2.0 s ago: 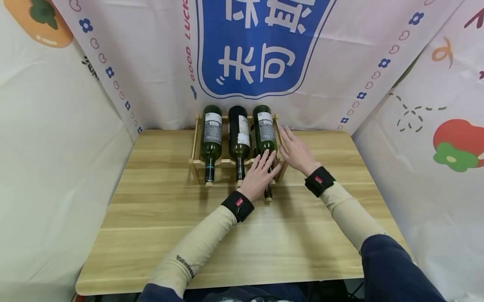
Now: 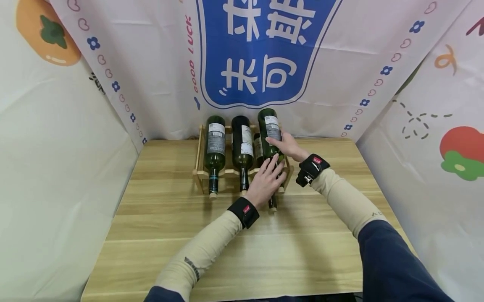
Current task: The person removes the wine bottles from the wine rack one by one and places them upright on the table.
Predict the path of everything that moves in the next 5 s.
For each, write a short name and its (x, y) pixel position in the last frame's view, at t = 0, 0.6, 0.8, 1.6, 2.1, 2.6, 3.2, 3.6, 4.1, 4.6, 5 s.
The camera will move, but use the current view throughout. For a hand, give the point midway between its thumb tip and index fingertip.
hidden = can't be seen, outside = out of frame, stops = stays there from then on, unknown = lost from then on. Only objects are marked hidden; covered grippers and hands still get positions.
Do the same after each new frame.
green wine bottle: (272, 143) (282, 140) (284, 141) (295, 144) (302, 145) (309, 147) (316, 147) (319, 148) (322, 149) (326, 150) (329, 152)
left hand: (273, 176) (285, 175) (288, 176) (299, 181) (306, 181) (314, 182) (322, 182) (325, 184) (330, 185) (334, 185) (337, 187)
right hand: (265, 133) (273, 131) (275, 132) (288, 134) (296, 135) (303, 136) (312, 135) (316, 136) (320, 138) (322, 139) (323, 140)

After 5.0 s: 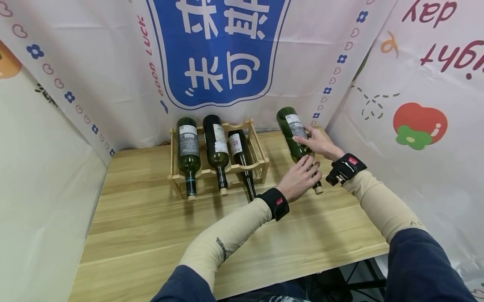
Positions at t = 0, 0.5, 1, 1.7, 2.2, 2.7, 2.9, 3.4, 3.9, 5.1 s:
green wine bottle: (297, 141) (299, 141) (301, 141) (305, 141) (300, 140) (299, 141) (299, 142) (309, 140) (310, 136) (318, 141)
left hand: (308, 173) (310, 174) (312, 173) (315, 167) (309, 154) (308, 145) (310, 143) (295, 143) (293, 145) (302, 149)
right hand: (291, 131) (293, 131) (296, 130) (306, 131) (305, 148) (301, 141) (301, 142) (305, 129) (309, 115) (317, 115)

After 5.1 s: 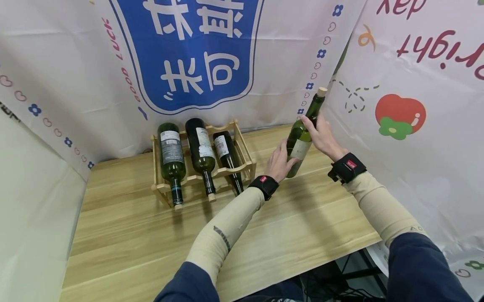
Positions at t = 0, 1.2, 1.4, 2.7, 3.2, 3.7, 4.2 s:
green wine bottle: (302, 139) (313, 138) (314, 138) (319, 138) (315, 144) (311, 148) (310, 149)
left hand: (287, 148) (299, 147) (301, 147) (304, 147) (301, 152) (297, 155) (297, 157)
right hand: (299, 113) (312, 111) (315, 112) (319, 114) (312, 122) (308, 127) (307, 130)

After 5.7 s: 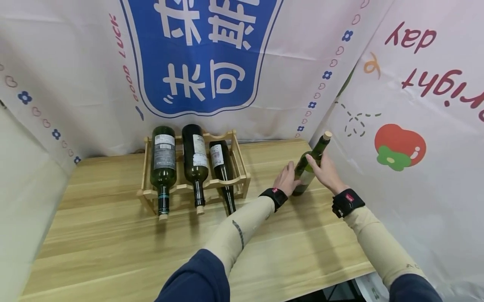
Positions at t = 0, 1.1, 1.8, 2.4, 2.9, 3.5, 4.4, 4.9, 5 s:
left hand: (292, 172) (273, 174) (263, 175) (245, 167) (226, 164) (210, 163) (183, 166) stops
right hand: (306, 149) (296, 192) (275, 174) (258, 169) (242, 166) (228, 168) (203, 179) (194, 184) (194, 184)

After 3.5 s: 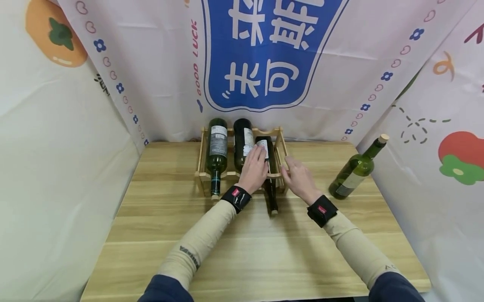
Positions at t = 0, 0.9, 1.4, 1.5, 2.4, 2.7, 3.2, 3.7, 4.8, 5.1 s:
left hand: (259, 155) (234, 155) (233, 156) (233, 156) (238, 149) (237, 149) (234, 150) (237, 169) (243, 179) (248, 175)
right hand: (276, 162) (251, 170) (243, 173) (243, 173) (246, 178) (239, 178) (237, 180) (250, 152) (240, 148) (246, 144)

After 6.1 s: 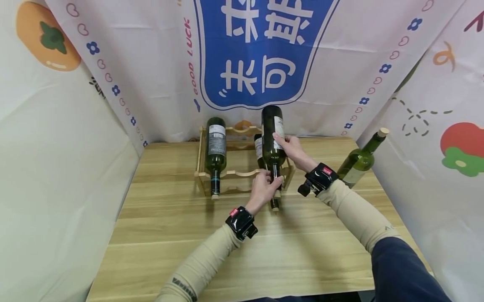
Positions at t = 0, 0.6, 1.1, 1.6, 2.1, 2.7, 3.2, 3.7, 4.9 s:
dark wine bottle with white label: (274, 142) (288, 143) (296, 144) (303, 145) (309, 146) (318, 146) (316, 150) (316, 152) (326, 161)
left hand: (272, 176) (285, 177) (293, 178) (299, 180) (303, 180) (310, 176) (308, 175) (306, 173) (305, 167)
right hand: (269, 139) (282, 141) (291, 141) (299, 141) (305, 142) (316, 160) (302, 165) (305, 164) (319, 150)

